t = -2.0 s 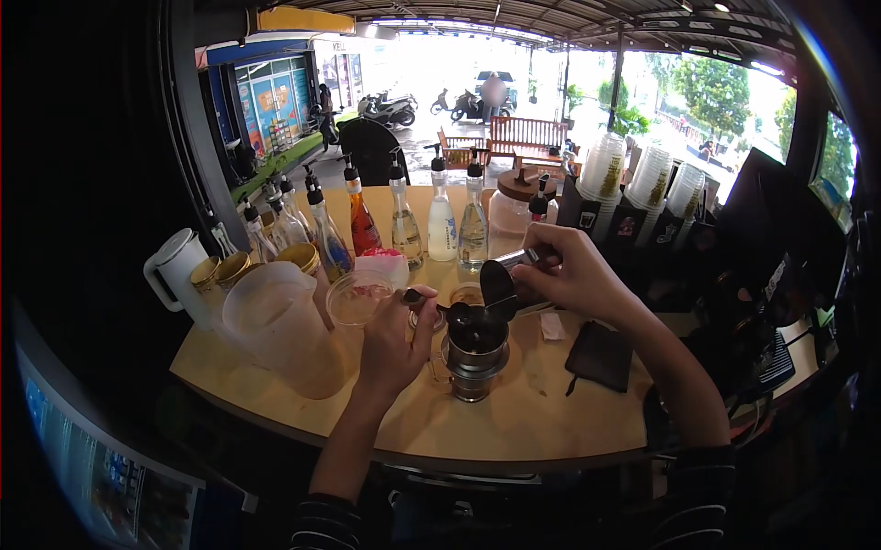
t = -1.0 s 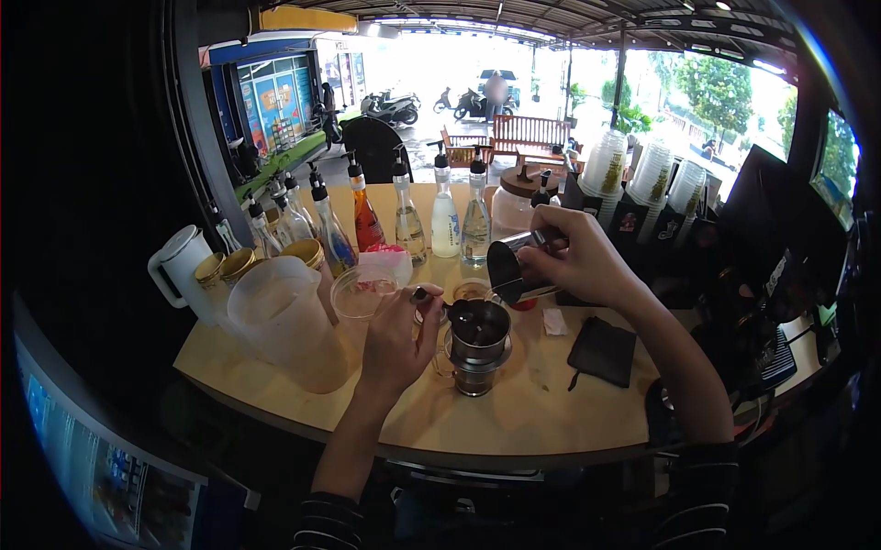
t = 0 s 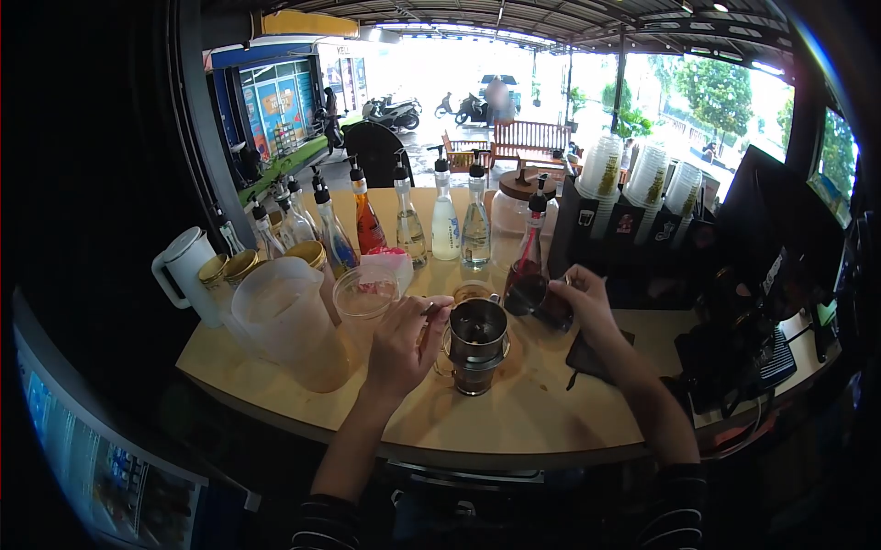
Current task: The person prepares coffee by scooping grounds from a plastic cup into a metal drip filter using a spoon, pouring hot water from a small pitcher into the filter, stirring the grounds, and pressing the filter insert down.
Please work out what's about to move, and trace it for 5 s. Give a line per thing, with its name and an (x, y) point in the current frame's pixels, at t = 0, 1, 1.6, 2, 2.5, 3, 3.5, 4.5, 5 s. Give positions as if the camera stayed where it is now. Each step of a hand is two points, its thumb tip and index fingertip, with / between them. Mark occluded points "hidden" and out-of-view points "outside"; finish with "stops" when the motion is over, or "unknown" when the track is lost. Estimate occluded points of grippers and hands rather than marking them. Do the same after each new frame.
small steel pitcher: (548, 302) hidden (525, 315) stops
metal spoon: (440, 307) (490, 304) (500, 330) (492, 336) (496, 326) (491, 343) (492, 346) (506, 338) (508, 331)
left hand: (443, 313)/(443, 301) (496, 342)/(501, 326) (502, 351)/(472, 310) (502, 351)/(472, 309) (495, 354)/(464, 294) (496, 358)/(468, 292) (501, 358)/(469, 291) (498, 353)/(472, 292) (495, 354)/(476, 292)
right hand: (551, 282)/(560, 287) (500, 346)/(491, 304) (503, 347)/(499, 331) (501, 346)/(497, 332) (503, 364)/(498, 338) (489, 379)/(487, 355) (491, 370)/(490, 356) (512, 349)/(508, 343) (519, 337)/(510, 337)

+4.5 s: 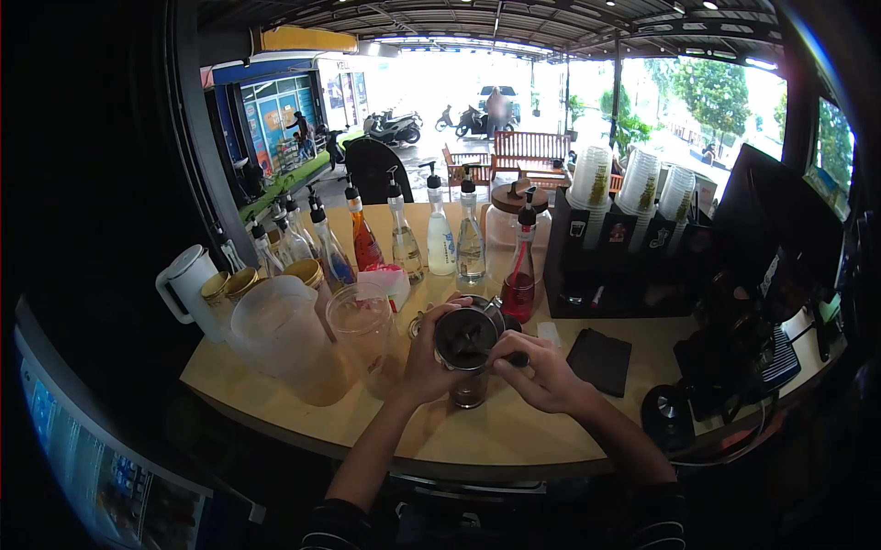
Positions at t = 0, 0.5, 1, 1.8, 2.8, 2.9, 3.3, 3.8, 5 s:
metal spoon: (490, 352) (492, 346) (489, 342) (480, 342) (470, 339) (468, 335) (479, 329) (552, 350) (516, 403)
right hand: (496, 363)/(492, 357) (503, 351)/(494, 351) (503, 336)/(494, 343) (491, 352)/(489, 344) (476, 326)/(475, 328) (474, 324)/(471, 329) (498, 308)/(492, 320) (576, 343)/(569, 346) (526, 343)/(525, 342)

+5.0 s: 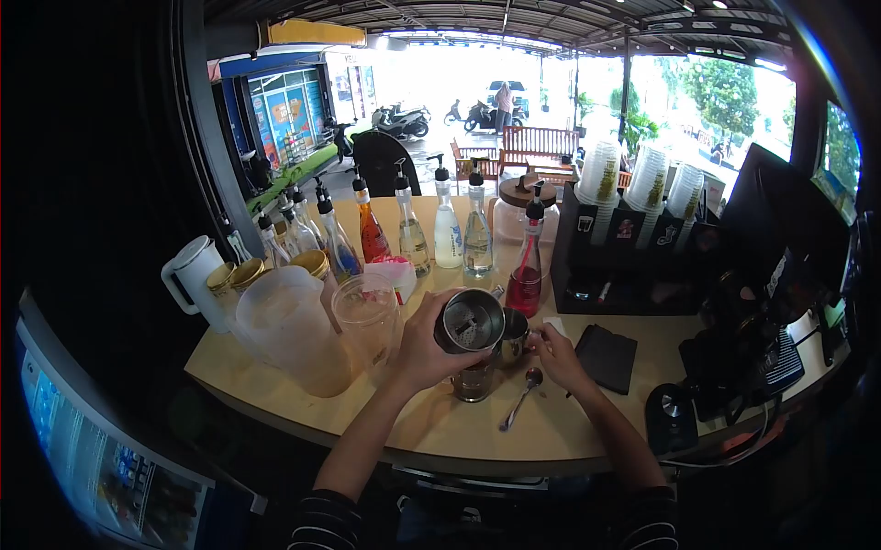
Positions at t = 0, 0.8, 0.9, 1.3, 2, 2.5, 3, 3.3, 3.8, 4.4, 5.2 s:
small steel pitcher: (511, 337) (546, 298) (543, 299) (535, 295) (519, 280) (507, 272) (493, 267) (493, 272) (533, 265) (537, 335) (521, 337)
right hand: (531, 338)/(531, 336) (570, 278)/(587, 280) (564, 280)/(580, 278) (543, 280)/(559, 270) (523, 266)/(538, 255) (513, 258)/(530, 245) (497, 251)/(509, 236) (494, 254)/(512, 240) (545, 233)/(558, 234) (558, 315)/(565, 320) (547, 329)/(545, 331)

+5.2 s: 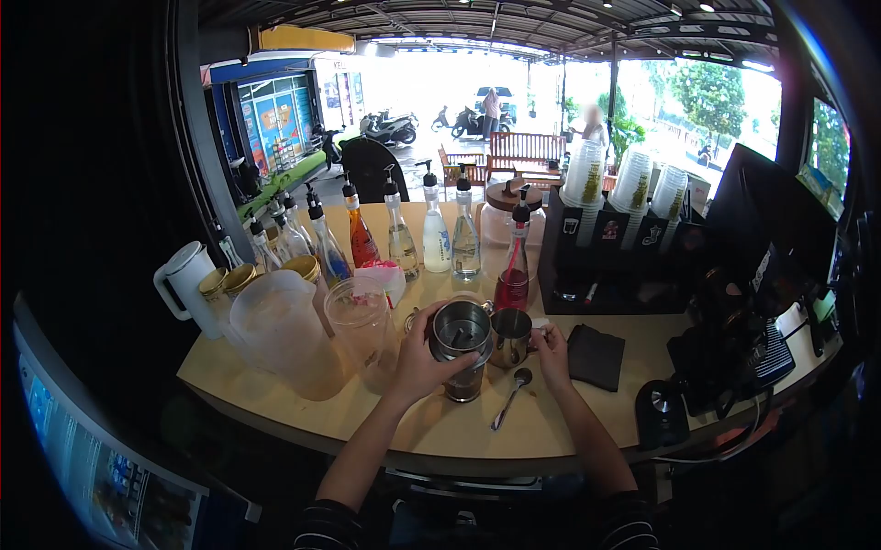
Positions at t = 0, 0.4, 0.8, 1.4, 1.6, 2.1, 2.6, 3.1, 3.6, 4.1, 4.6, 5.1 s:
clear plastic jar: (363, 330) (363, 330) (369, 321) (376, 342) (378, 348) (379, 347) (378, 348) (377, 345) (374, 343) (376, 342) (368, 329) (372, 321)
white plastic spoon: hidden hidden hidden hidden hidden hidden hidden hidden hidden (363, 343) (390, 304) (503, 314)
left hand: (476, 359)/(446, 304) (415, 364)/(372, 319) (393, 361)/(352, 325) (384, 373)/(355, 321) (386, 377)/(355, 325) (383, 376)/(354, 324) (382, 376)/(354, 325) (383, 374)/(354, 324) (382, 374)/(352, 322) (384, 373)/(351, 324) (391, 375)/(360, 328) (394, 368)/(367, 325)
right hand: (535, 329)/(533, 331) (538, 329)/(541, 324) (543, 315)/(550, 306) (373, 357)/(374, 354) (385, 365)/(383, 360) (388, 360)/(383, 354) (388, 350)/(378, 340) (381, 360)/(377, 355) (376, 356)/(368, 354) (376, 352)/(375, 339) (412, 315)/(407, 302) (517, 335)/(513, 312)

